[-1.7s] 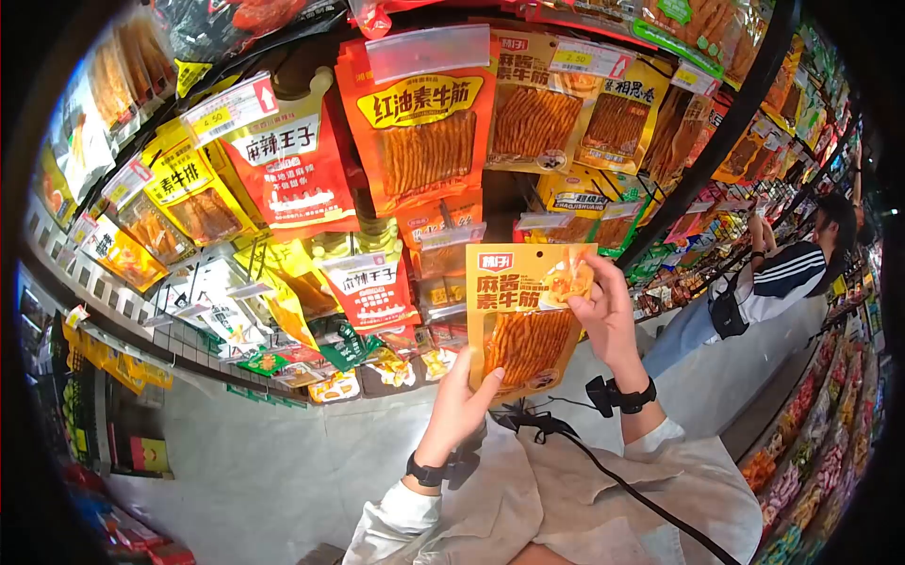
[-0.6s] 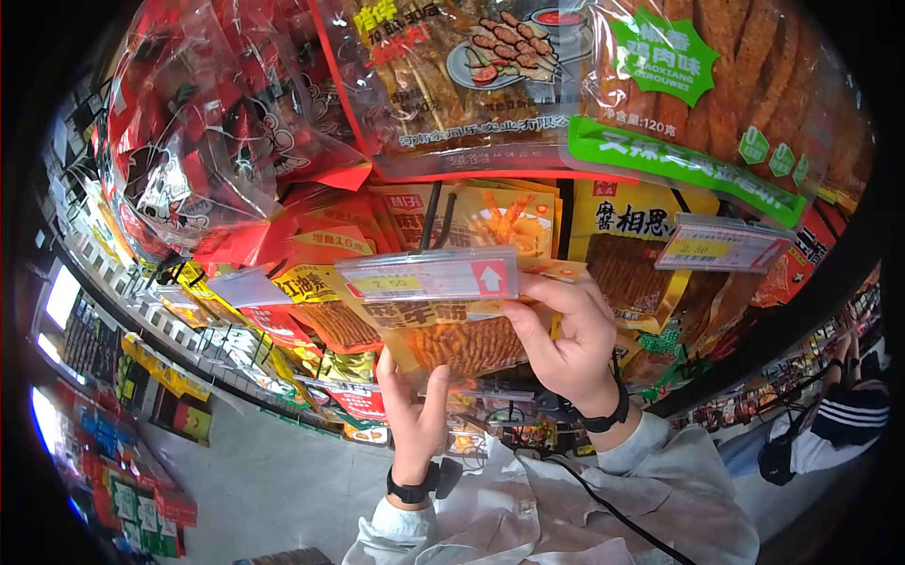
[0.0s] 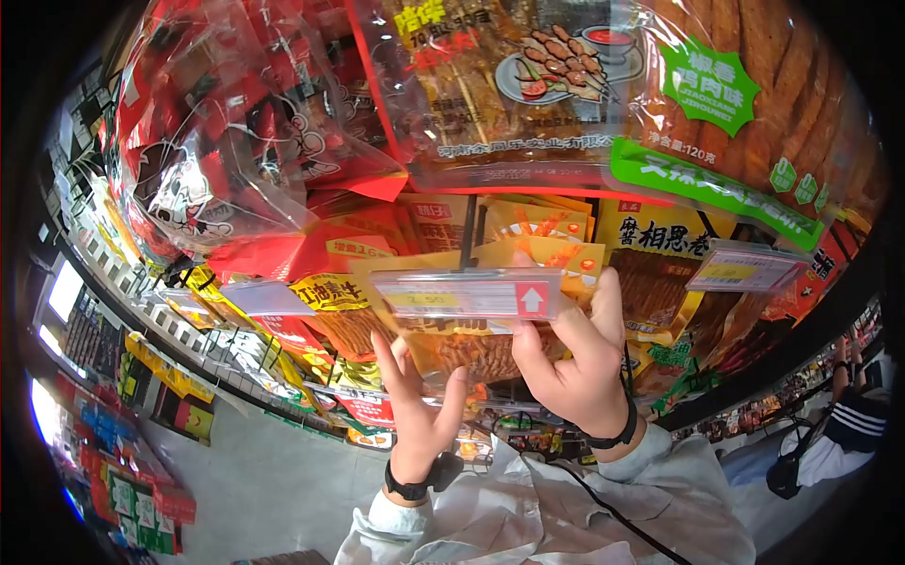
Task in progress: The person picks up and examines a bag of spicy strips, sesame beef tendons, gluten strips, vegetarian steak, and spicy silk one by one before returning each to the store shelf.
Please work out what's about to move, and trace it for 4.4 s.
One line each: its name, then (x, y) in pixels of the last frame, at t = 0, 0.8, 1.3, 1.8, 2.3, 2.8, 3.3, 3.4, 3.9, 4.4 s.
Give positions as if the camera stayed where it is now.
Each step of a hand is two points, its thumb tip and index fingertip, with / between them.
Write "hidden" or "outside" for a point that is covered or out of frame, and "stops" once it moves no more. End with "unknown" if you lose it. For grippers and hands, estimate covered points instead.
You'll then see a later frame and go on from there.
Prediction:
tan sesame beef tendon snack packet: (474, 314) (488, 269) (497, 300) stops
left hand: (456, 376)/(372, 330) (465, 396)/(446, 325) (409, 461)/(411, 444) (450, 534)/(458, 522) outside outside (314, 538)/(316, 531) (312, 533)/(315, 526) (332, 462)/(334, 447) (353, 425)/(344, 406)
right hand: (530, 317)/(515, 265) (529, 323)/(547, 284) (494, 469)/(491, 466) (498, 533)/(493, 529) outside outside (331, 547)/(326, 544) (334, 541)/(329, 538) (378, 464)/(379, 449) (387, 429)/(396, 417)

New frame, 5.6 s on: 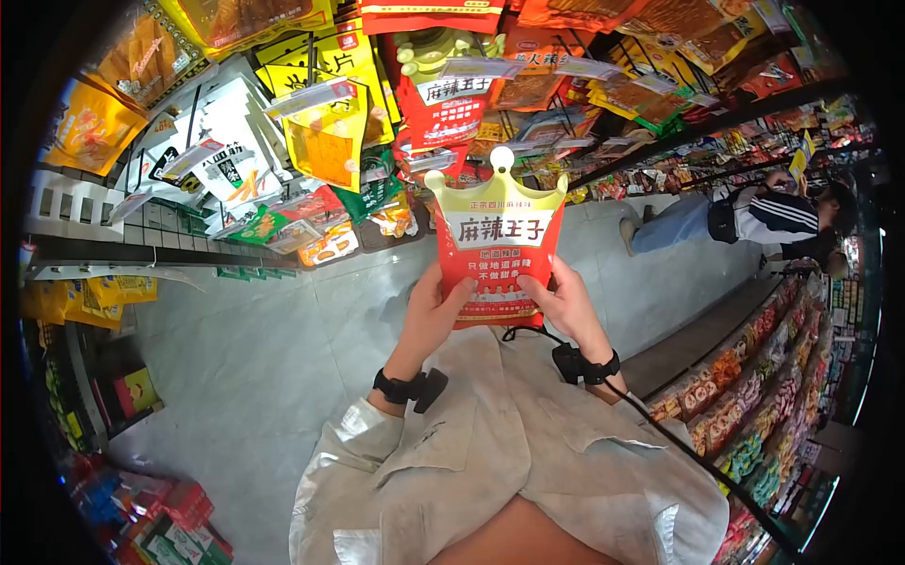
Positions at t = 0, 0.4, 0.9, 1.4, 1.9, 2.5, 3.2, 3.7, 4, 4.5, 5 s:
red crown-topped spicy strips bag: (498, 247) (569, 262) (630, 304) (622, 319) (550, 351) (404, 346) (462, 177) (465, 123) (459, 114) stops
left hand: (471, 283)/(470, 262) (530, 318)/(527, 293) (611, 356)/(608, 340) (614, 375)/(598, 349) (563, 383)/(555, 358) (410, 382)/(415, 352) (460, 215)/(419, 171) (469, 126)/(442, 81) (479, 125)/(450, 81) (473, 123)/(461, 83) (464, 115)/(454, 67)
right hand: (521, 282)/(521, 257) (583, 298)/(583, 273) (629, 357)/(625, 336) (633, 370)/(628, 352) (596, 429)/(594, 403) (490, 406)/(483, 383) (485, 161)/(464, 152) (491, 116)/(467, 108) (489, 111)/(466, 104) (487, 97)/(468, 96) (482, 96)/(473, 89)

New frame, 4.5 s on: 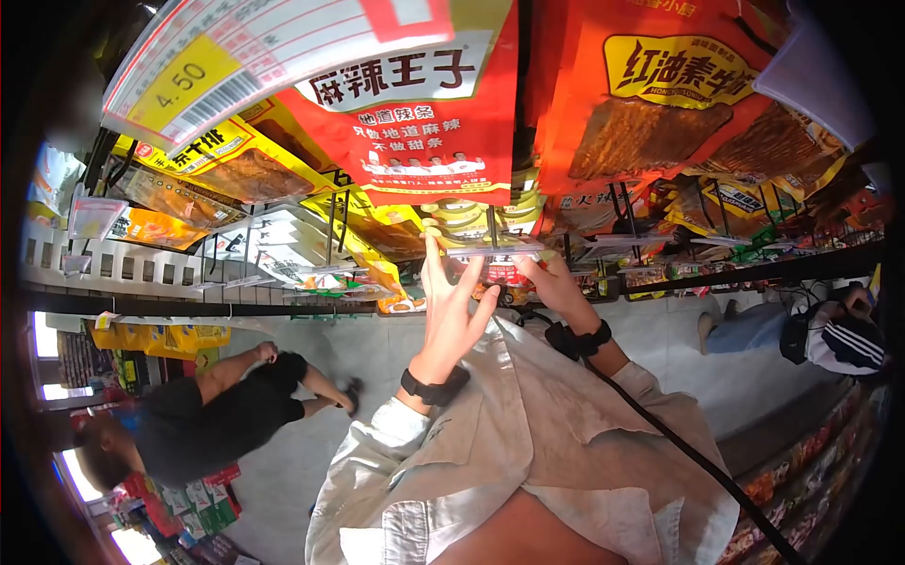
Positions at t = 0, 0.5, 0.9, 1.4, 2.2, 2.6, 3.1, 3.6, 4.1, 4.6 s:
yellow snack packet with orange window: (375, 264) (375, 264) (375, 264) (375, 264) (357, 253) (340, 256) (353, 246) (385, 234) (398, 228) (409, 223)
left hand: (493, 290)/(482, 249) (486, 279)/(475, 232) (489, 275)/(474, 228) (476, 342)/(452, 301) (340, 440)/(328, 422) (326, 432)/(324, 422) (305, 346)/(303, 334) (321, 319)/(322, 306) (306, 335)/(309, 321) (306, 334)/(308, 320)
right hand: (516, 256)/(502, 246) (514, 250)/(510, 237) (526, 252)/(548, 228) (527, 289)/(544, 294) (382, 295)/(387, 251) (344, 312)/(345, 277) (373, 290)/(393, 301) (403, 284)/(415, 274) (428, 266)/(436, 247) (435, 259)/(448, 240)

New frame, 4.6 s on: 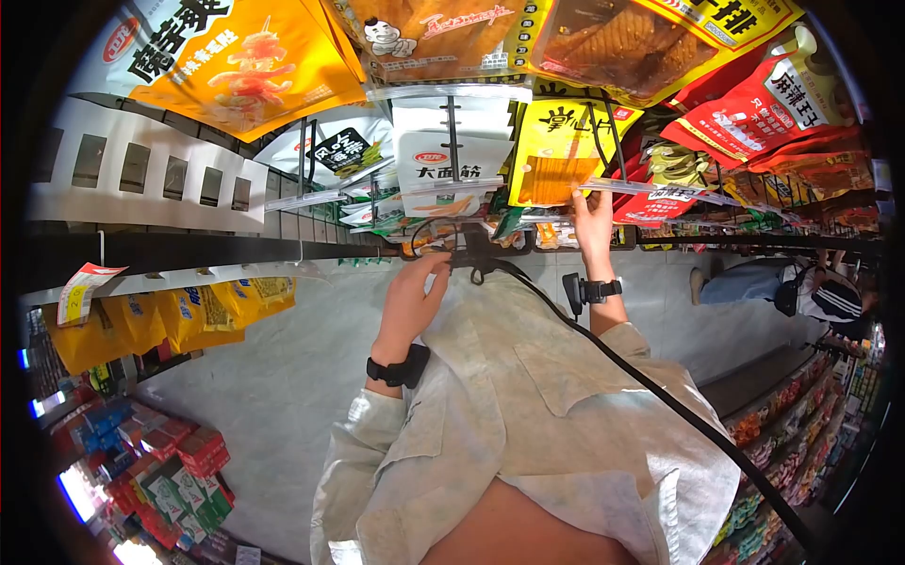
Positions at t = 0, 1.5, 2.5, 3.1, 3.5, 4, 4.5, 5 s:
white gluten strips bag: (450, 169) (468, 245) (584, 328) (610, 373) (575, 399) (499, 438) (519, 439) (592, 419)
left hand: (445, 274)/(445, 256) (441, 276)/(448, 259) (567, 370)/(570, 347) (606, 410)/(602, 389) (579, 439)/(575, 416) (504, 471)/(500, 446) (515, 480)/(514, 458) (602, 457)/(601, 440)
right hand: (577, 192)/(588, 176) (491, 274)/(493, 246) (585, 369)/(592, 332) (621, 412)/(620, 379) (582, 439)/(582, 408) (511, 467)/(506, 448) (524, 464)/(520, 454) (614, 447)/(618, 419)

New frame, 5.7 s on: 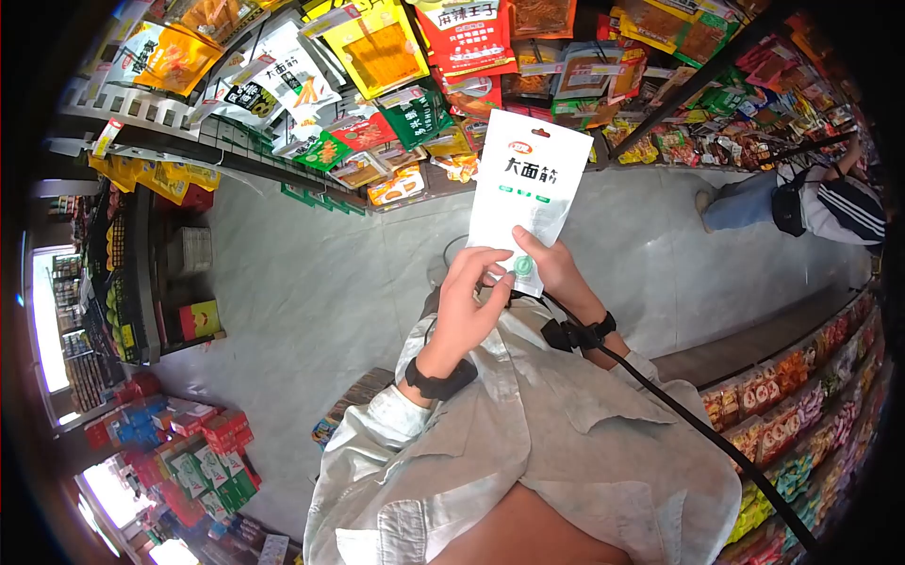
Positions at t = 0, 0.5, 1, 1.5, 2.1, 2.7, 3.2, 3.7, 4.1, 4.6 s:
white gluten strips bag: (526, 195) (352, 190) (286, 214) (283, 162) (273, 84) (269, 71) stops
left hand: (506, 284)/(509, 251) (385, 242)/(381, 216) (293, 237)/(300, 223) (275, 174)/(272, 159) (287, 110)/(260, 86) (285, 101)/(264, 71) (293, 119)/(277, 92) (307, 128)/(294, 103) (320, 101)/(311, 80) (280, 124)/(273, 117)
right hand: (519, 229)/(504, 218) (374, 253)/(389, 196) (288, 213)/(294, 173) (298, 145)/(301, 140) (286, 74)/(288, 74) (282, 64)/(285, 62) (336, 73)/(342, 65) (369, 81)/(371, 74) (377, 64)/(378, 61) (367, 83)/(366, 82)

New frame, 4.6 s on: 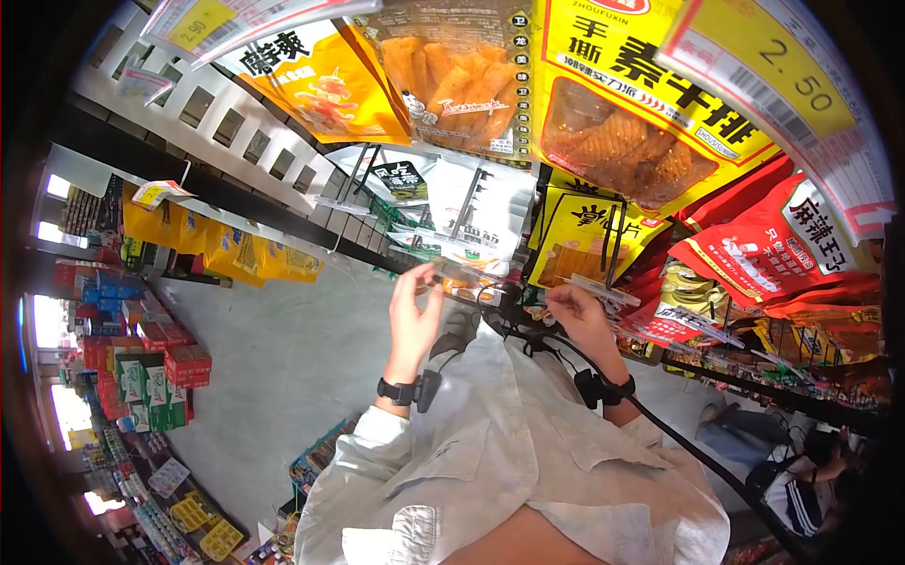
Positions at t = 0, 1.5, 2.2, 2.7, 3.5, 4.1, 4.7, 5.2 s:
clear packet of orange spicy strips: (455, 78) (455, 78) (468, 68) (448, 125) (397, 178) (362, 181) (346, 212) (414, 165)
left hand: (435, 287)/(430, 266) (383, 225)/(358, 148) (442, 208)/(404, 130) (397, 222)/(357, 151) (349, 282)/(346, 227) (330, 289)/(318, 224) (322, 331)/(303, 262) (362, 280)/(355, 223)
right hand: (551, 306)/(549, 296) (476, 238)/(524, 182) (492, 211)/(553, 155) (483, 246)/(494, 210) (442, 303)/(456, 271) (411, 325)/(434, 275) (416, 350)/(430, 293) (443, 291)/(454, 278)

